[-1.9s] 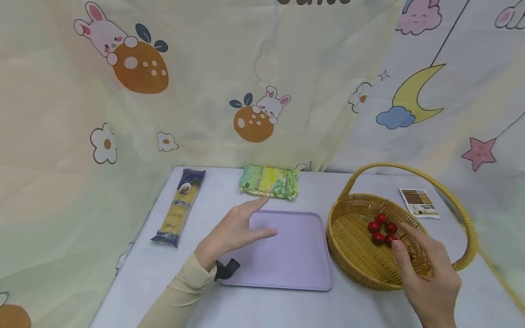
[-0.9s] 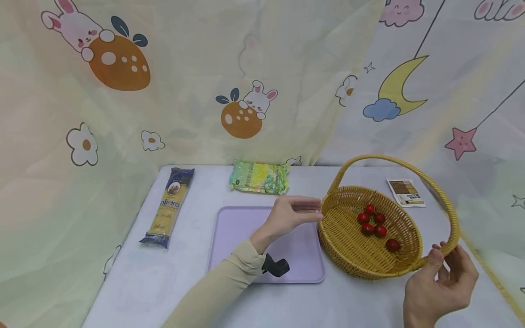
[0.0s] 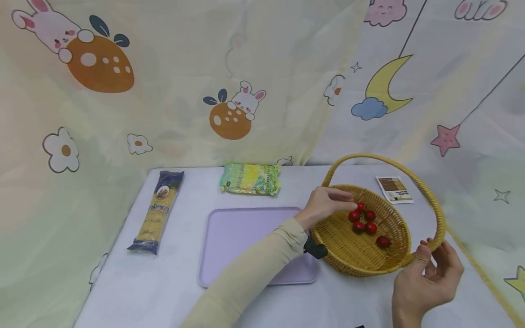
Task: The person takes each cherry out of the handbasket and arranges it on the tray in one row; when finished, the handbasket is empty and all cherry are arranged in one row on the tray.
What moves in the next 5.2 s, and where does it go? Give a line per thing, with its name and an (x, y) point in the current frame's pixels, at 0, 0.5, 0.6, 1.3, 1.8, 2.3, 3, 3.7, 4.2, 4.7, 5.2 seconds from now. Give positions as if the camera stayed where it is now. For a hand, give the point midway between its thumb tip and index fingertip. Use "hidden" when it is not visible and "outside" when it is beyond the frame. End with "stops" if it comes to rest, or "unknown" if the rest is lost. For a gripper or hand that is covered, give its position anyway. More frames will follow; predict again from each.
red cherry: (358, 227) (358, 227) (358, 227) (360, 229) (361, 230) (360, 230) (338, 214) (275, 216) (233, 232) (216, 244) (216, 245)
left hand: (360, 202) (366, 201) (368, 202) (370, 223) (366, 230) (368, 230) (343, 215) (279, 218) (236, 233) (219, 245) (220, 246)

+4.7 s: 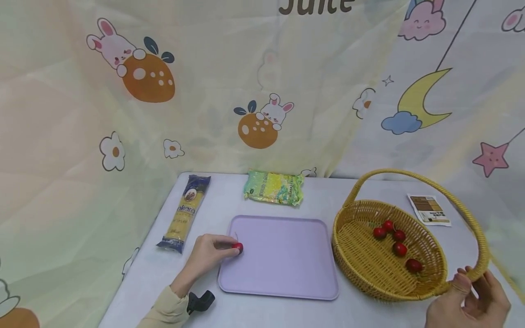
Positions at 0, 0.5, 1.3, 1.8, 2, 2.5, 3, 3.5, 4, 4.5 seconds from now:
left hand: (241, 249) (241, 251) (290, 224) (360, 218) (372, 219) (389, 220) (393, 223) (387, 230) (387, 233) (392, 233)

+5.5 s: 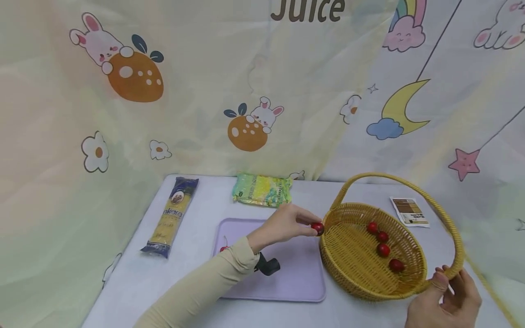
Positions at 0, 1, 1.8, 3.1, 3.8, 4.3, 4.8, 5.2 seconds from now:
red cherry: (317, 228) (245, 246) (245, 248) stops
left hand: (323, 230) (248, 249) (246, 251) (378, 222) (386, 223) (383, 226) (384, 231) (383, 235)

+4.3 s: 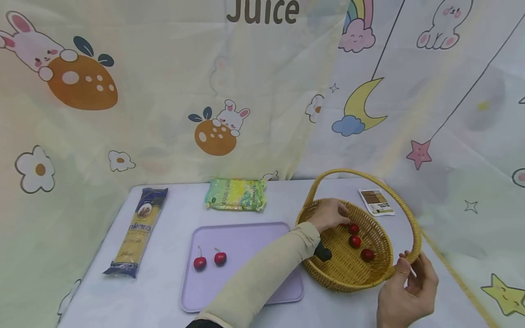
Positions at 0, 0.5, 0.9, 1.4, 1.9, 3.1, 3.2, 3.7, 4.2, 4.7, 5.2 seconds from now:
red cherry: (345, 224) (345, 225) (346, 224) (343, 220) (313, 226) (239, 252) (239, 252) (238, 254) stops
left hand: (353, 219) (354, 223) (354, 227) (351, 222) (318, 229) (241, 255) (241, 256) (241, 259) (243, 255) (285, 233) (330, 224)

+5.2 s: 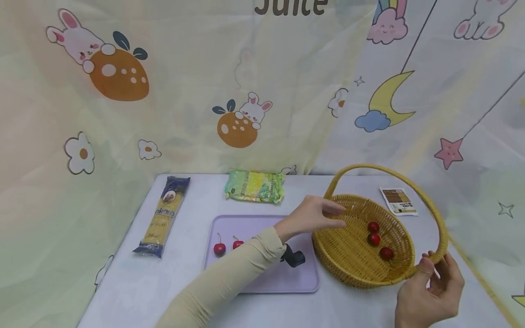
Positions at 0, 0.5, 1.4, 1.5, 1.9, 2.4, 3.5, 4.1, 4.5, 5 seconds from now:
red cherry: (373, 227) (373, 227) (374, 230) (373, 232) hidden hidden (320, 223) (287, 231) (279, 243) (278, 248)
left hand: (349, 220) (372, 221) (385, 226) (386, 227) (385, 236) (379, 233) (325, 226) (290, 235) (283, 246) (282, 251)

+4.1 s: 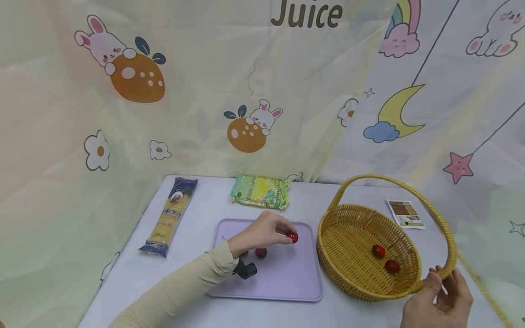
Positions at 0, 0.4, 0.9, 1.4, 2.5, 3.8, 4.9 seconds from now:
red cherry: (293, 237) (285, 248) (283, 253) (282, 251) hidden (279, 250) (279, 250)
left hand: (296, 241) (288, 252) (287, 256) (285, 255) (354, 232) (395, 240) (387, 254)

